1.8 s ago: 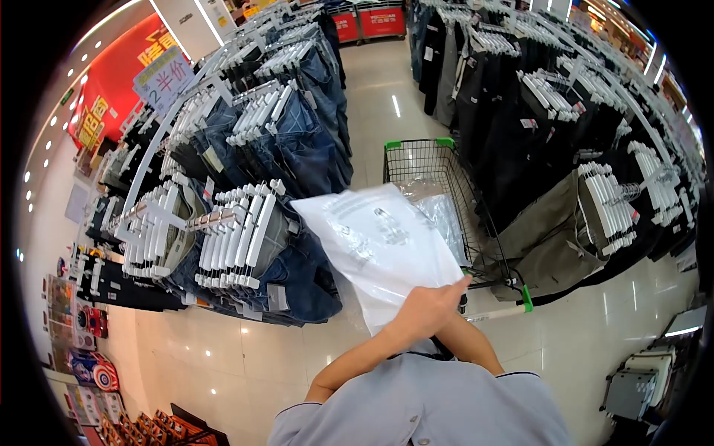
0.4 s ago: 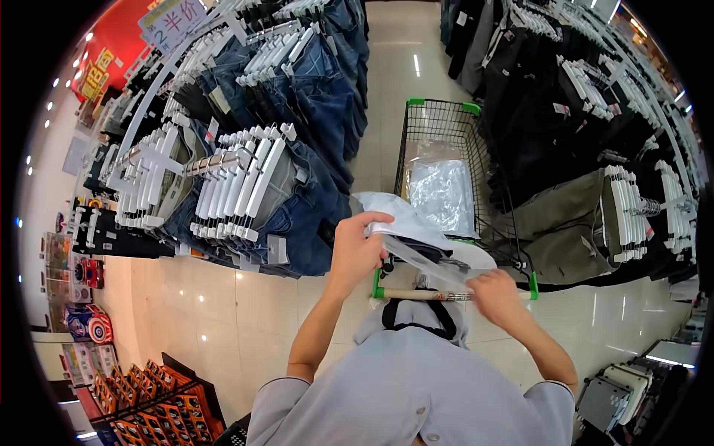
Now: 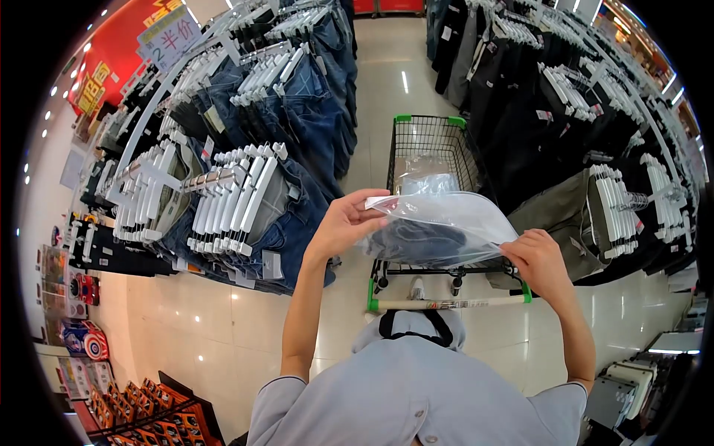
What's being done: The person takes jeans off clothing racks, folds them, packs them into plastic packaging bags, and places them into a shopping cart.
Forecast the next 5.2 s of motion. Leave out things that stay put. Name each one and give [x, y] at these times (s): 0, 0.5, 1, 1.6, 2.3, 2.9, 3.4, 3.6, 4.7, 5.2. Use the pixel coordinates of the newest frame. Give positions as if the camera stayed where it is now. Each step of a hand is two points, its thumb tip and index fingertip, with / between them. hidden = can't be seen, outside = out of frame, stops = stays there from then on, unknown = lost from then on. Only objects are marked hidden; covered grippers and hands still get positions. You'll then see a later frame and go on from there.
plastic bag packed with folded jeans: [433, 230] [451, 217] [429, 238] [408, 223] [343, 226] [355, 234] [410, 225] [410, 223] [493, 206] [386, 201]
left hand: [383, 216]/[387, 196] [376, 193]/[378, 184] [348, 208]/[355, 201] [287, 194]/[299, 186] [413, 246]/[416, 224] [403, 236]/[413, 223] [309, 205]/[310, 199] [315, 214]/[311, 196] [467, 253]/[461, 243] [402, 230]/[391, 228]
right hand: [509, 255]/[507, 248] [545, 214]/[546, 207] [517, 222]/[520, 215] [504, 207]/[505, 201] [412, 236]/[411, 225] [436, 234]/[436, 226] [509, 198]/[506, 191] [506, 202]/[503, 194] [576, 168]/[573, 163] [463, 228]/[465, 228]

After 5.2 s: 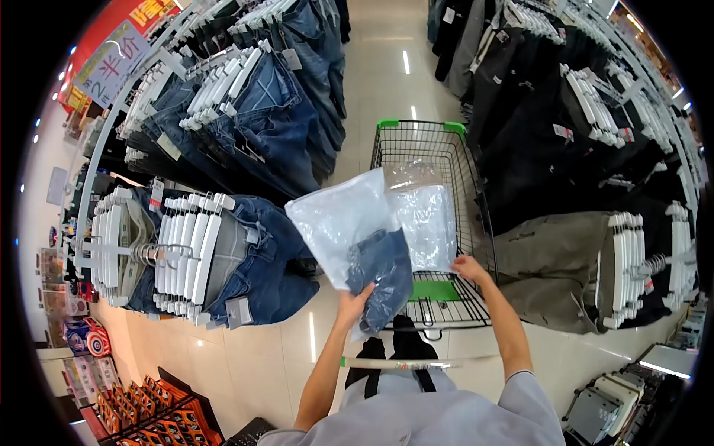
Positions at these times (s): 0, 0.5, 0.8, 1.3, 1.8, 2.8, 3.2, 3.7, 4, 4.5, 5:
plastic bag packed with folded jeans: [357, 245] [343, 249] [364, 240] [420, 218] [407, 240] stops
empty translucent plastic bag: [424, 227] [420, 223] [429, 218] [454, 208] [396, 248] outside outside [204, 438] [220, 438] [248, 409] [259, 378]
left hand: [372, 285]/[362, 276] [361, 285]/[350, 280] [372, 272]/[362, 265] [411, 247]/[399, 243] [435, 305]/[430, 283] [204, 431]/[198, 431] [150, 443]/outside [208, 388]/[222, 389] [238, 381]/[241, 386] [245, 372]/[252, 375] [267, 368]/[270, 365]
right hand: [450, 265]/[453, 262] [445, 269]/[450, 266] [446, 265]/[452, 264] [518, 271]/[521, 264] [476, 237]/[481, 239] [253, 419]/[237, 417] [221, 439]/[230, 436] [247, 444]/[255, 439] [256, 442]/[262, 437] [278, 408]/[280, 402] [282, 386]/[288, 381]

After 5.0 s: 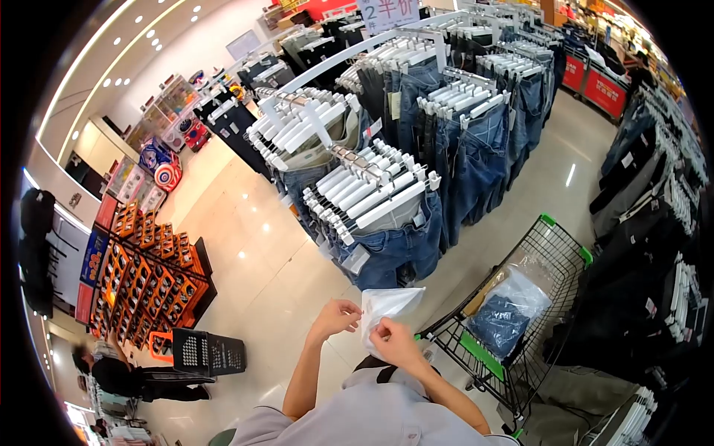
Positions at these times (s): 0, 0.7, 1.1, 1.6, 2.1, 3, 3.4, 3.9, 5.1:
empty translucent plastic bag: [385, 310] [341, 307] [329, 304] [327, 300] [290, 270] [349, 284] [355, 293] [350, 292] [339, 284]
blue denim shorts with tags: [399, 245] [399, 245] [399, 245] [399, 245] [399, 252] [399, 256] [396, 260] [408, 254] [399, 257]
left hand: [360, 313]/[361, 313] [336, 303]/[336, 306] [294, 297]/[299, 286] [296, 286]/[301, 283] [337, 241]/[334, 232] [346, 242]/[347, 243] [348, 251]/[347, 254] [349, 254]/[346, 253] [338, 249]/[336, 252]
right hand: [373, 332]/[379, 332] [358, 324]/[362, 322] [360, 305]/[366, 305] [336, 269]/[342, 265] [332, 228]/[330, 218] [345, 233]/[345, 227] [335, 233]/[336, 223] [381, 168]/[380, 162] [417, 203]/[422, 195]

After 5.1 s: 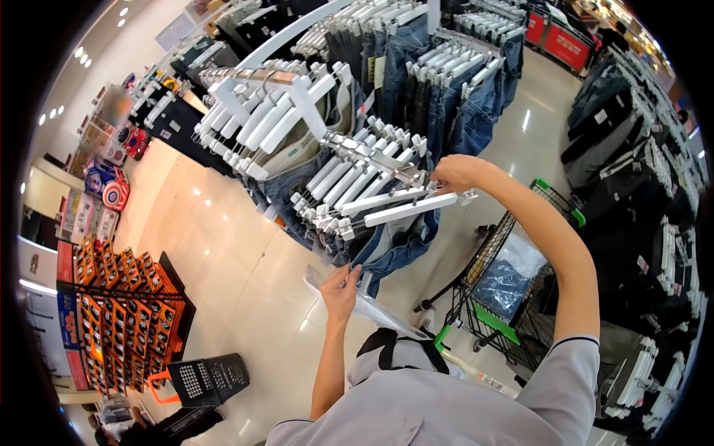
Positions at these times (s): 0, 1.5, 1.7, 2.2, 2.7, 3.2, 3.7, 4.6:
empty translucent plastic bag: [368, 309] [312, 420] [287, 425] [229, 390] [225, 399] [250, 378] [258, 373] [270, 426]
blue denim shorts with tags: [399, 243] [338, 315] [319, 311] [301, 288] [330, 278] [368, 262] [393, 245] [406, 244]
left hand: [357, 267]/[353, 269] [244, 363]/[248, 373] [217, 367]/[228, 370] [144, 327]/[155, 312] [169, 360]/[155, 310] [201, 321]/[166, 293] [182, 304]/[169, 284] [258, 374]/[210, 364]
right hand: [439, 195]/[441, 184] [421, 300]/[416, 287] [415, 310]/[391, 299] [371, 351]/[391, 348] outside [413, 434]/[495, 378] [595, 341]/[644, 293] [657, 221]/[655, 175]

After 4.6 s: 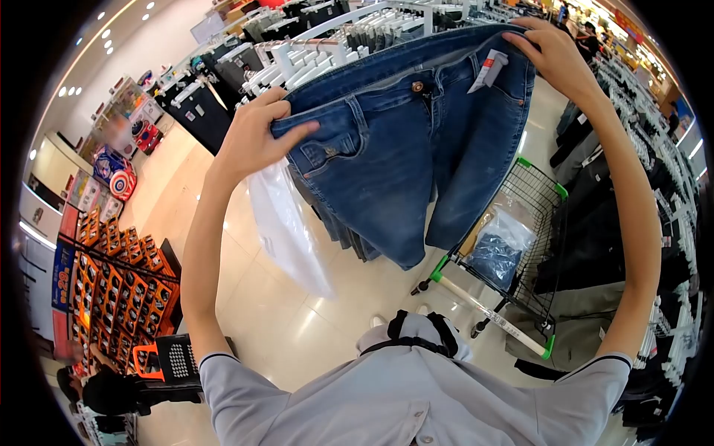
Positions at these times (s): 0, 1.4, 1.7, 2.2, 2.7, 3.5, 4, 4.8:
empty translucent plastic bag: [286, 229] [229, 255] [219, 280] [273, 316] [282, 325] [275, 270] [295, 271] [274, 303]
blue denim shorts with tags: [407, 139] [326, 175] [318, 201] [319, 244] [315, 247] [324, 214] [342, 198] [316, 232]
left hand: [312, 127]/[276, 121] [200, 138]/[201, 122] [212, 170]/[217, 170] [291, 203]/[296, 206] [330, 255]/[327, 231] [306, 207]/[305, 187] [320, 194]/[319, 179] [286, 188]/[295, 173]
right hand: [515, 36]/[512, 28] [419, 57]/[442, 62] [391, 70]/[404, 59] [316, 189]/[337, 204] [305, 192]/[322, 218] [342, 165]/[361, 149] [405, 151]/[411, 131] [291, 169]/[290, 147]

